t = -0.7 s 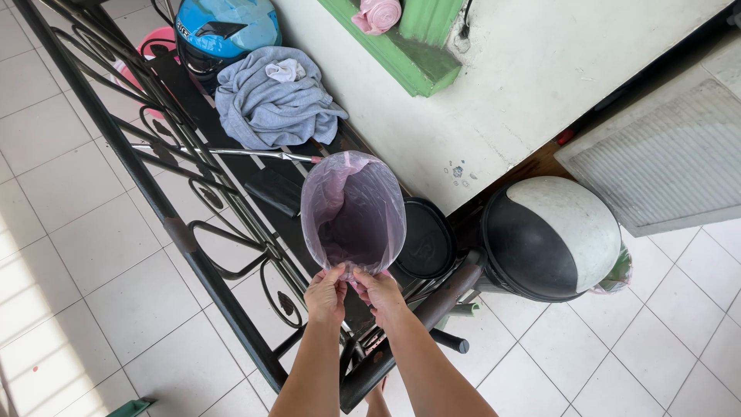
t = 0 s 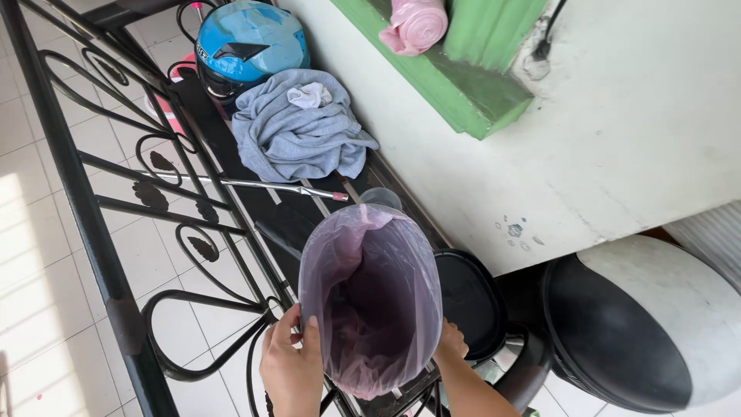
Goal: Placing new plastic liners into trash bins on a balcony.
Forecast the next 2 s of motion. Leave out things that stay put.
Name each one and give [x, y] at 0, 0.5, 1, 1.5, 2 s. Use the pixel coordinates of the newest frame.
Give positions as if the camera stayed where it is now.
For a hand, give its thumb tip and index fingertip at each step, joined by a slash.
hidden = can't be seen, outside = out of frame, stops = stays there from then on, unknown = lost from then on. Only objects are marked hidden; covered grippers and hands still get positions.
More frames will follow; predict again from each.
black round bin lid: [468, 303] [461, 283] [515, 343] [362, 330] [371, 330]
left hand: [312, 320]/[295, 310] [318, 317]/[304, 295] [362, 293]/[358, 278] [307, 306]/[302, 296] [318, 312]/[304, 302]
right hand: [418, 327]/[434, 322] [430, 316]/[442, 315] outside/[553, 390] [424, 335]/[433, 310] [426, 338]/[444, 313]

